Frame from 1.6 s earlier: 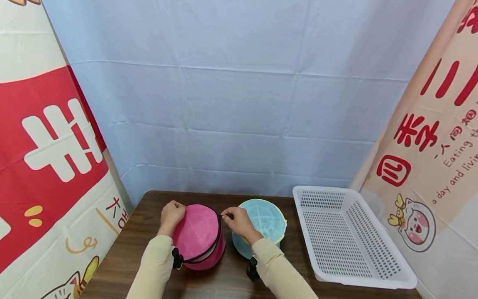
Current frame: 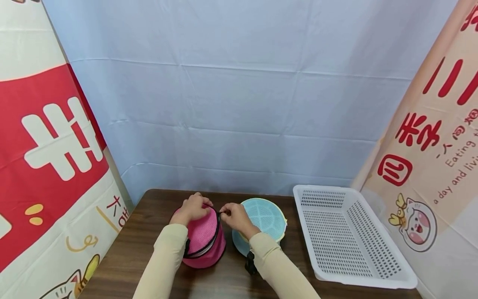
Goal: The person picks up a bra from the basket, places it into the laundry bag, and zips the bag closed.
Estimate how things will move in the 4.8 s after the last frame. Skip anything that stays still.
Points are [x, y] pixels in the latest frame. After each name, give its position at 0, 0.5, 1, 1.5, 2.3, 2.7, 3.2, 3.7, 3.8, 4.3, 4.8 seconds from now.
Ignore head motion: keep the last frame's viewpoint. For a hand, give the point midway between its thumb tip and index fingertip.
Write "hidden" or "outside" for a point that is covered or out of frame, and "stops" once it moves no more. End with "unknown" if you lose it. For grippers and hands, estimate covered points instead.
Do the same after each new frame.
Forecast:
left hand: [216, 208] [211, 209] [209, 209] [199, 206] [194, 206] [194, 206] [199, 204] [211, 206] [213, 206] stops

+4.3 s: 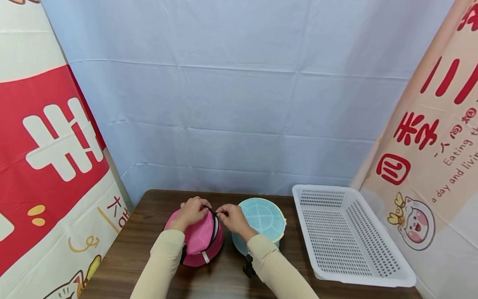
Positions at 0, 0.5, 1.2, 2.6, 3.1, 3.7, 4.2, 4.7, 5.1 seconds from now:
left hand: [215, 209] [214, 209] [211, 207] [202, 204] [214, 208] [213, 208] [213, 206] [206, 204] [200, 202]

